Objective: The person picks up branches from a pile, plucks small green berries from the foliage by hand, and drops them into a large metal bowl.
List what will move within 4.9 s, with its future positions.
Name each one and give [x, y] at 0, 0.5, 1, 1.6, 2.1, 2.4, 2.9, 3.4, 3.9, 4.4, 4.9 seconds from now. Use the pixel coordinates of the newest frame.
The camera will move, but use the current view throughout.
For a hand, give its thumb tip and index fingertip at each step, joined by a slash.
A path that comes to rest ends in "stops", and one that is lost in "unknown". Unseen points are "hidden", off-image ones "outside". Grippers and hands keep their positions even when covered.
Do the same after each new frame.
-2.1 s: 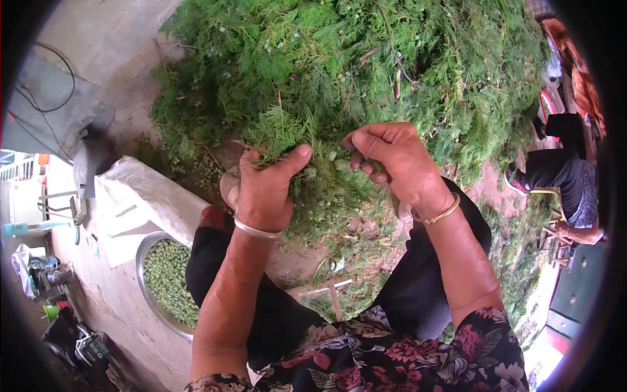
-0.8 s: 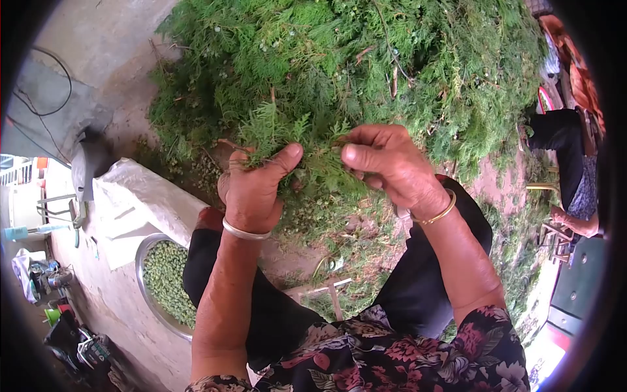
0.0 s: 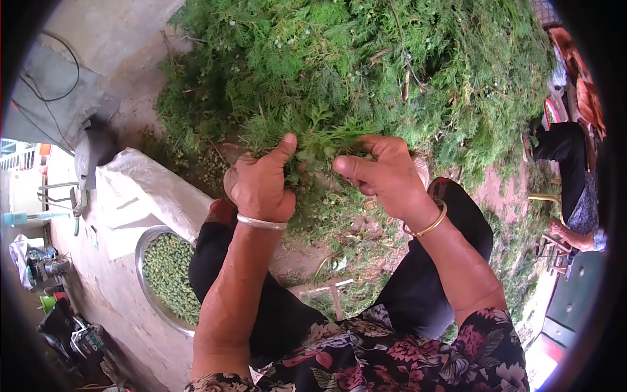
green cypress branch: [300, 143] [294, 139] [304, 138] [296, 142] [317, 136] [317, 136] [288, 158] [237, 237] [253, 274] [274, 318] [351, 347]
handful of green berries: [389, 155] [376, 173] [363, 182] [369, 196] [366, 191] [365, 189] [330, 206] [270, 331] hidden hidden hidden
left hand: [286, 135]/[283, 132] [280, 136]/[279, 137] [283, 130]/[291, 132] [280, 131]/[274, 126] [330, 138]/[320, 136] [330, 139]/[320, 135] [299, 159]/[295, 151] [244, 245]/[244, 238] [268, 243]/[254, 224] [289, 328]/[293, 310] [348, 364]/[357, 341]
right hand: [338, 160]/[340, 164] [360, 157]/[355, 159] [343, 162]/[338, 155] [348, 180]/[342, 184] [339, 165]/[344, 177] [347, 169]/[347, 177] [333, 183]/[316, 191] [263, 326]/[246, 307] [89, 357]/[90, 328] [327, 338]/[319, 306] [386, 341]/[387, 349]

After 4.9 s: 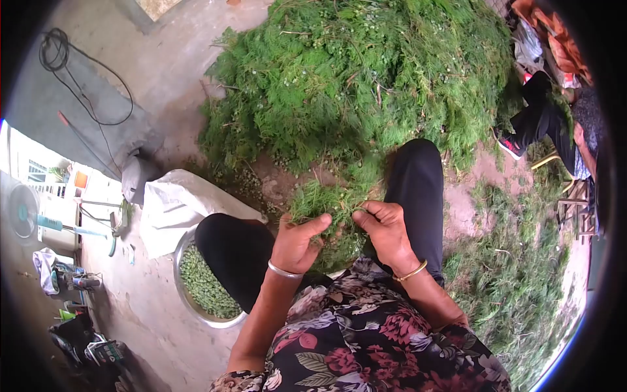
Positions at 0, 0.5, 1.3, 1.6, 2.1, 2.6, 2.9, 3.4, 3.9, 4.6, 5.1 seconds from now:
green cypress branch: [325, 204] [328, 215] [295, 222] [310, 215] [343, 216] [340, 216] [329, 211] [316, 218] [317, 222] stops
small cypress sprig: hidden [359, 215] [456, 207] hidden hidden hidden hidden hidden hidden hidden hidden
left hand: [321, 208]/[328, 197] [337, 235]/[334, 221] [303, 237]/[307, 227] [321, 233]/[319, 214] [352, 231]/[358, 231] [331, 204]/[341, 204] [318, 193]/[332, 193] [309, 210]/[326, 208] [311, 217]/[330, 213] [320, 219]/[337, 213] [319, 219]/[340, 214]
right hand: [357, 212]/[361, 222] [359, 220]/[357, 223] [448, 201]/[448, 201] [479, 241]/[489, 239] [369, 241]/[371, 225] [371, 227]/[367, 220] [351, 238]/[359, 236] [346, 226]/[352, 214] [337, 229]/[338, 224] [331, 239]/[338, 227] [336, 240]/[333, 229]

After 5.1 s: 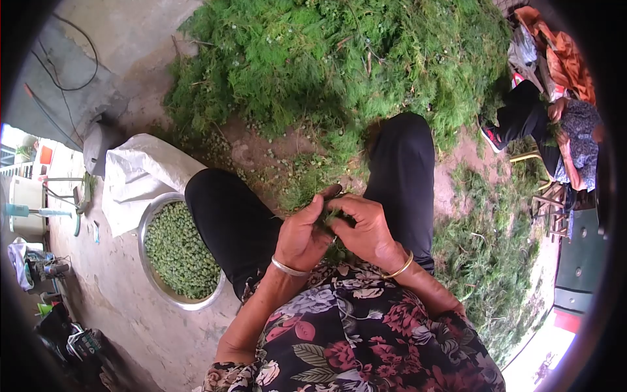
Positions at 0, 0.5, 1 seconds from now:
green cypress branch: [315, 201] [314, 206] [304, 212]
left hand: [313, 194]/[336, 189] [323, 206]/[322, 196] [299, 191]/[307, 194]
right hand: [334, 220]/[331, 207] [335, 212]/[340, 206] [376, 208]/[367, 207]

